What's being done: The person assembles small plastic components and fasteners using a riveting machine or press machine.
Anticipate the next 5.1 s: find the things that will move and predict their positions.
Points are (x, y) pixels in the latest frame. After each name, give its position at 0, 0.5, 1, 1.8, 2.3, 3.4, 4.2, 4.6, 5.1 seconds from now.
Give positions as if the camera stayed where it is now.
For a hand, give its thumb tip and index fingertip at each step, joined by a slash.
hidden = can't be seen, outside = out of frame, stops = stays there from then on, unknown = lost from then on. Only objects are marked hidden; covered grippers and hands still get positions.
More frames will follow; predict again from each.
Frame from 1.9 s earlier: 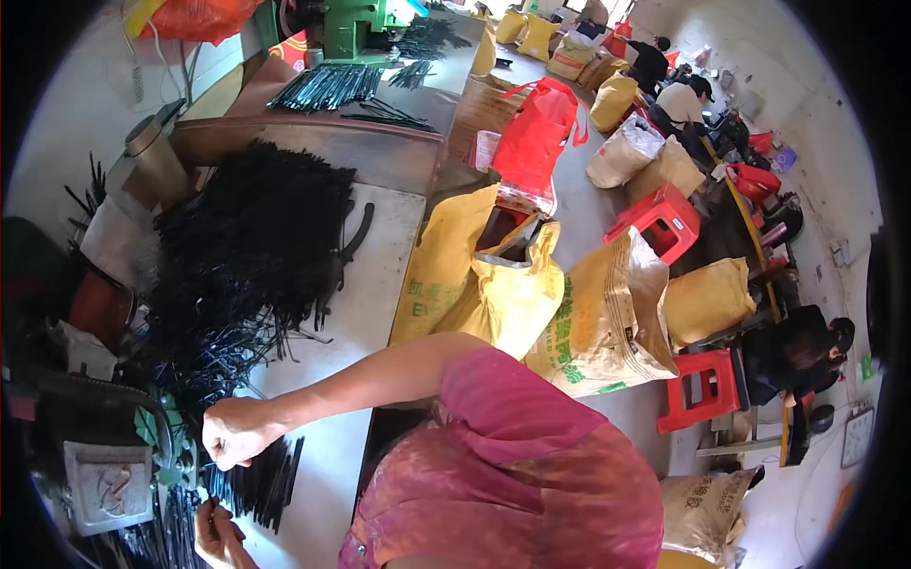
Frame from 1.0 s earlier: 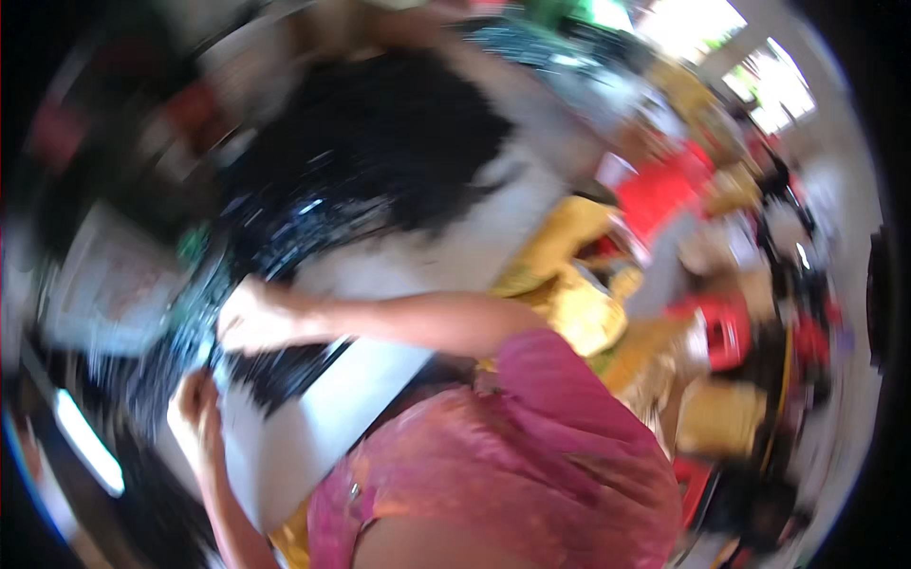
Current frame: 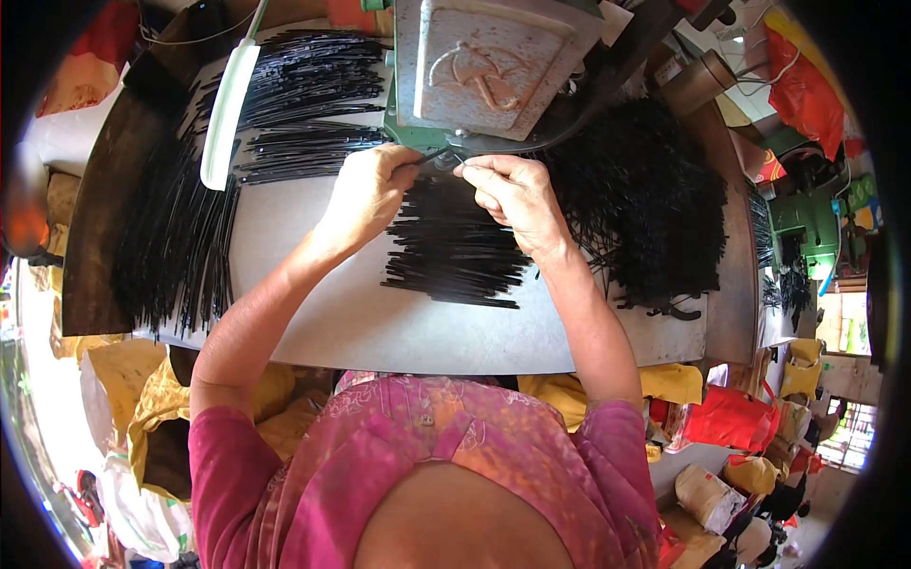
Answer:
short black umbrella strut: (424, 158) (424, 158) (490, 203) (514, 172) (509, 161) hidden (404, 183) (408, 182) (462, 159)
thin black wire link: (460, 161) (458, 161) (538, 268) (536, 178) (534, 172) hidden hidden hidden hidden
black jointed umbrella rib: hidden hidden hidden (412, 163) (423, 160) (401, 152) (368, 222) (376, 205) (417, 172)
left hand: (413, 170)/(419, 159) (408, 174)/(411, 160) (368, 196)/(373, 193) (407, 178)/(409, 160) (410, 174)/(414, 160) (382, 163)/(390, 155) (383, 205)/(370, 223) (368, 208)/(371, 209) (414, 208)/(418, 208)
right hand: (468, 170)/(459, 172) (466, 168)/(457, 172) (491, 177)/(479, 194) (512, 178)/(503, 180) (500, 157)/(496, 156) (493, 161)/(489, 163) (409, 175)/(412, 180) (431, 177)/(429, 178) (500, 152)/(496, 153)

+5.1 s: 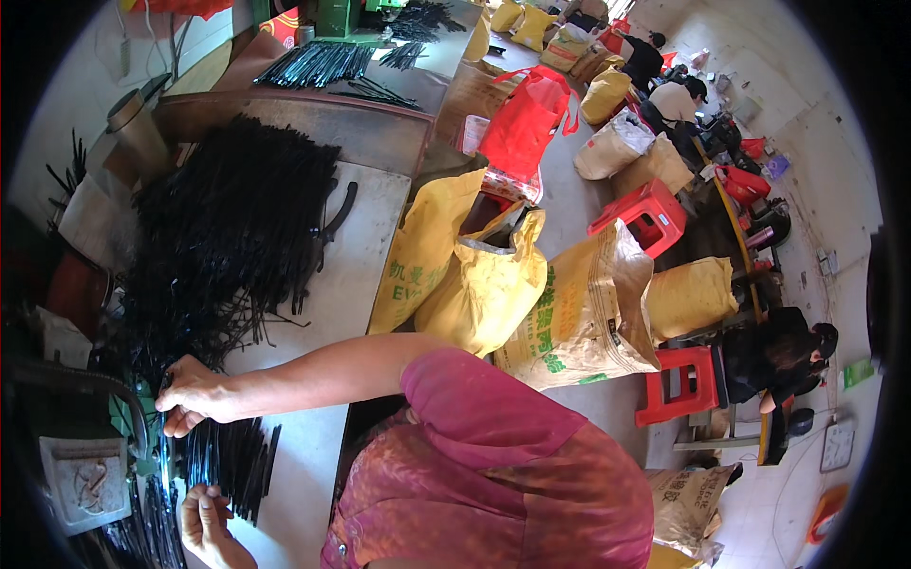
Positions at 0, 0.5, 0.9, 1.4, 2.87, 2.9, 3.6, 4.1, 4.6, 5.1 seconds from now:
short black umbrella strut: (165, 438) (161, 422) (159, 434) (161, 434) (245, 534) (246, 538) (247, 542) (248, 536) stops
black jointed umbrella rib: (174, 484) (165, 481) (160, 488) (164, 480) (210, 515) (212, 519) (217, 529) (217, 518) stops
left hand: (199, 495)/(201, 487) (200, 494)/(214, 490) (156, 478)/(171, 470) (160, 475)/(170, 469) (180, 484)/(186, 486) (182, 483)/(186, 486) (181, 492)/(190, 498) (183, 479)/(185, 480) (182, 477)/(180, 475) (183, 474)/(182, 473)
right hand: (159, 403)/(162, 402) (160, 392)/(159, 402) (150, 389)/(153, 396) (158, 390)/(158, 402) (195, 403)/(188, 397) (196, 411)/(193, 405) (253, 266)/(253, 263) (179, 438)/(182, 437) (163, 445)/(175, 447) (165, 446)/(175, 448)

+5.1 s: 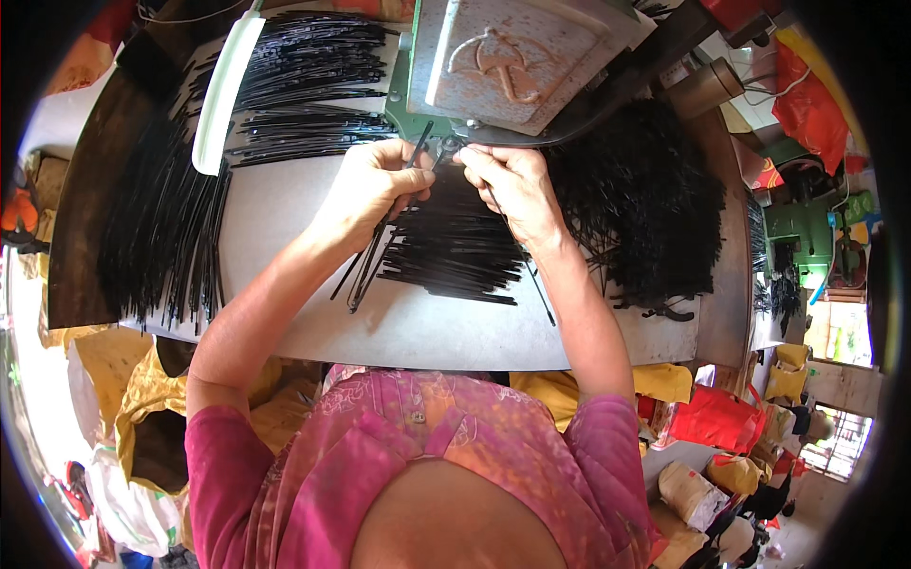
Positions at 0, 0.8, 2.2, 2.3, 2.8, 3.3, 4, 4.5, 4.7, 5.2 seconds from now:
short black umbrella strut: (367, 260) (387, 260) (268, 257) (219, 288) hidden hidden hidden hidden hidden hidden
black jointed umbrella rib: (382, 220) (393, 224) (281, 224) (237, 231) hidden hidden hidden hidden hidden hidden
long thin black rod: (521, 249) (470, 247) (263, 266) (225, 296) hidden hidden hidden hidden hidden hidden
short black umbrella strut: hidden hidden hidden hidden hidden (459, 192) (443, 211) (405, 134) (413, 146) (431, 147)
thin black wire link: hidden hidden hidden hidden hidden hidden (539, 179) (460, 193) (471, 163) (464, 157)
left hand: (433, 174)/(432, 172) (439, 174)/(430, 181) (344, 162)/(339, 168) (284, 179)/(278, 170) (424, 210)/(431, 201) (429, 205)/(428, 198) (430, 215)/(430, 211) (421, 150)/(429, 157) (407, 161)/(413, 157) (416, 162)/(428, 145)
right hand: (465, 152)/(456, 162) (460, 153)/(452, 163) (572, 195)/(565, 196) (569, 215)/(567, 210) (554, 237)/(554, 237) (553, 216)/(554, 210) (543, 174)/(541, 185) (459, 187)/(457, 197) (467, 174)/(467, 178) (470, 167)/(464, 171)

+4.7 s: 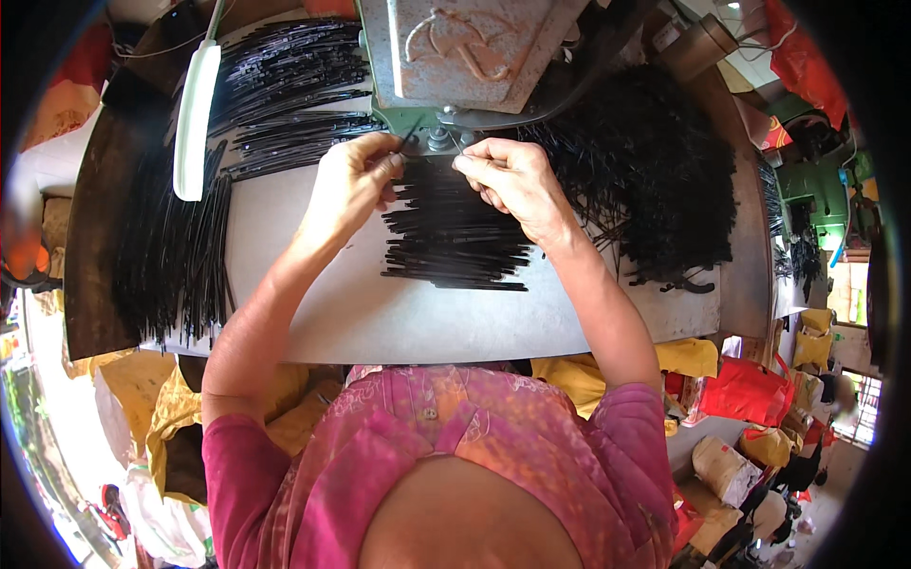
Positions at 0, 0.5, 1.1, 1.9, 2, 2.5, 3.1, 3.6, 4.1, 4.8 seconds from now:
short black umbrella strut: (403, 142) (421, 141) (428, 146) (515, 155) (511, 152) (508, 148) (499, 136) (497, 135) (498, 136) (485, 154)
thin black wire link: (464, 152) (455, 146) (499, 189) (549, 244) (546, 245) hidden hidden hidden hidden (545, 253)
black jointed umbrella rib: hidden hidden hidden hidden hidden (356, 216) (414, 146) (422, 138) (423, 140) (412, 157)
left hand: (399, 158)/(405, 153) (408, 157)/(418, 140) (408, 172)/(414, 151) (353, 171)/(350, 162) (347, 172)/(349, 162) (427, 181)/(433, 163) (413, 160)/(413, 141) (419, 150)/(422, 132) (421, 157)/(423, 140) (400, 172)/(390, 170)
right hand: (460, 163)/(462, 167) (462, 156)/(458, 160) (465, 155)/(472, 168) (513, 163)/(505, 163) (510, 160)/(503, 159) (499, 153)/(494, 145) (489, 136)/(486, 130) (484, 133)/(479, 123) (484, 136)/(485, 124) (520, 157)/(521, 158)

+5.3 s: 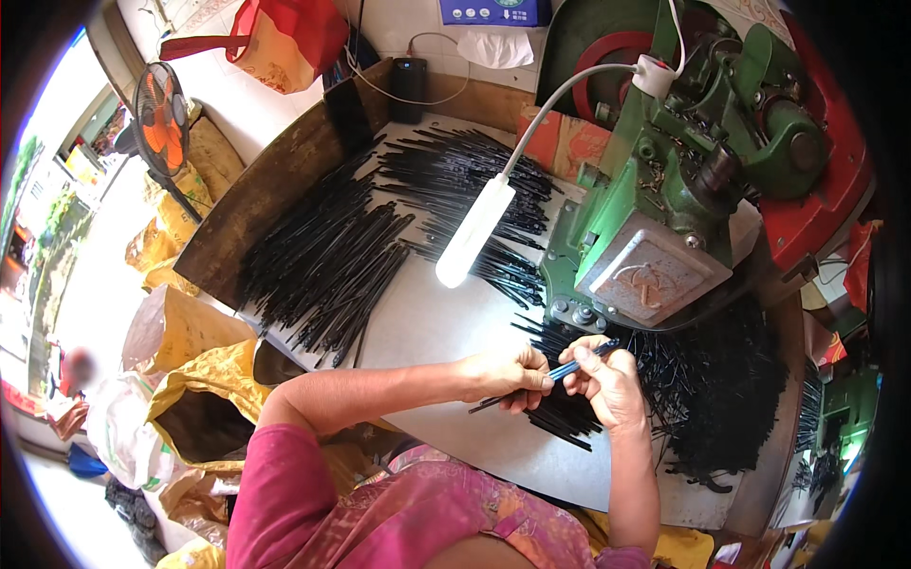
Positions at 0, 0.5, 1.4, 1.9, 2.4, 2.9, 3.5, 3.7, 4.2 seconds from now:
short black umbrella strut: (587, 357) (608, 314) (601, 308) (591, 304) (597, 320) (591, 312) stops
thin black wire link: hidden hidden hidden hidden (636, 366) (594, 337) hidden hidden hidden
black jointed umbrella rib: (524, 387) (548, 298) (559, 286) (553, 284) (554, 298) (555, 292) stops
left hand: (553, 379)/(543, 395) (567, 385)/(577, 345) (556, 279)/(558, 295) (551, 278)/(551, 290) (555, 294)/(555, 306) (562, 291)/(563, 300) stops
right hand: (582, 346)/(575, 353) (633, 317)/(621, 313) (627, 314)/(612, 305) (654, 383)/(651, 372) (660, 401)/(660, 397) (607, 352)/(606, 353) (626, 326)/(619, 326) (628, 320)/(619, 317) (628, 320)/(618, 316)

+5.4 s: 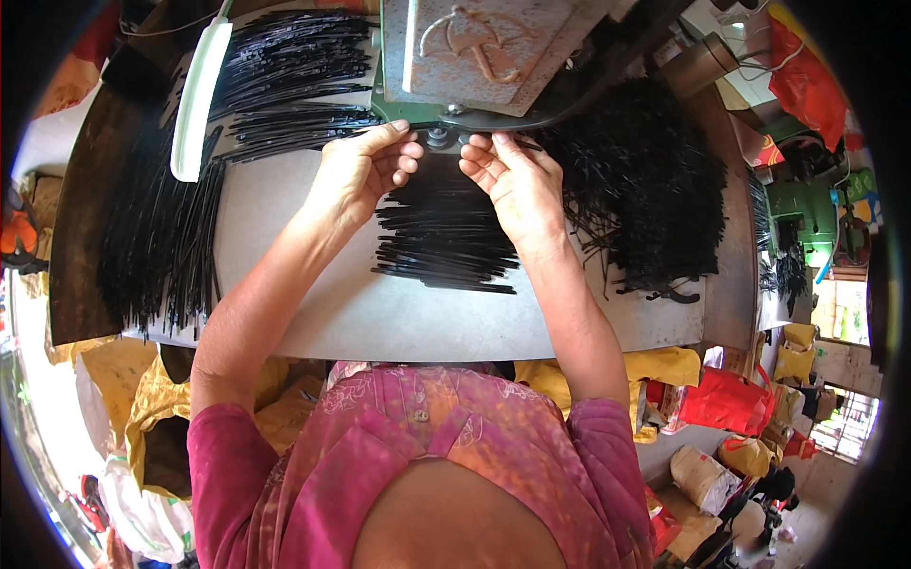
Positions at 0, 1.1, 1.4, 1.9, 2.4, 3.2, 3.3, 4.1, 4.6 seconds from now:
short black umbrella strut: (463, 129) (367, 240) (357, 246) (358, 254) (350, 258) (354, 257) (349, 256) (375, 251) (370, 253)
black jointed umbrella rib: (401, 128) (367, 189) (356, 199) (372, 204) (367, 208) (370, 206) (363, 209) (381, 204) (380, 205)
long thin black rod: hidden hidden hidden (602, 265) (515, 230) (507, 237) (488, 243) (439, 238) (436, 241)
left hand: (401, 124)/(410, 134) (388, 123)/(393, 128) (398, 144)/(396, 151) (416, 158)/(415, 160) (416, 163)/(416, 160) (415, 163)/(412, 165) (413, 168)/(403, 175) (427, 155)/(417, 164) (429, 150)/(416, 162)
right hand: (504, 133)/(489, 133) (664, 234)/(666, 227) (657, 232)/(661, 224) (578, 180)/(578, 164) (458, 136)/(449, 153) (458, 144)/(451, 161) (458, 153)/(453, 168) (443, 138)/(439, 158) (442, 136)/(439, 152)

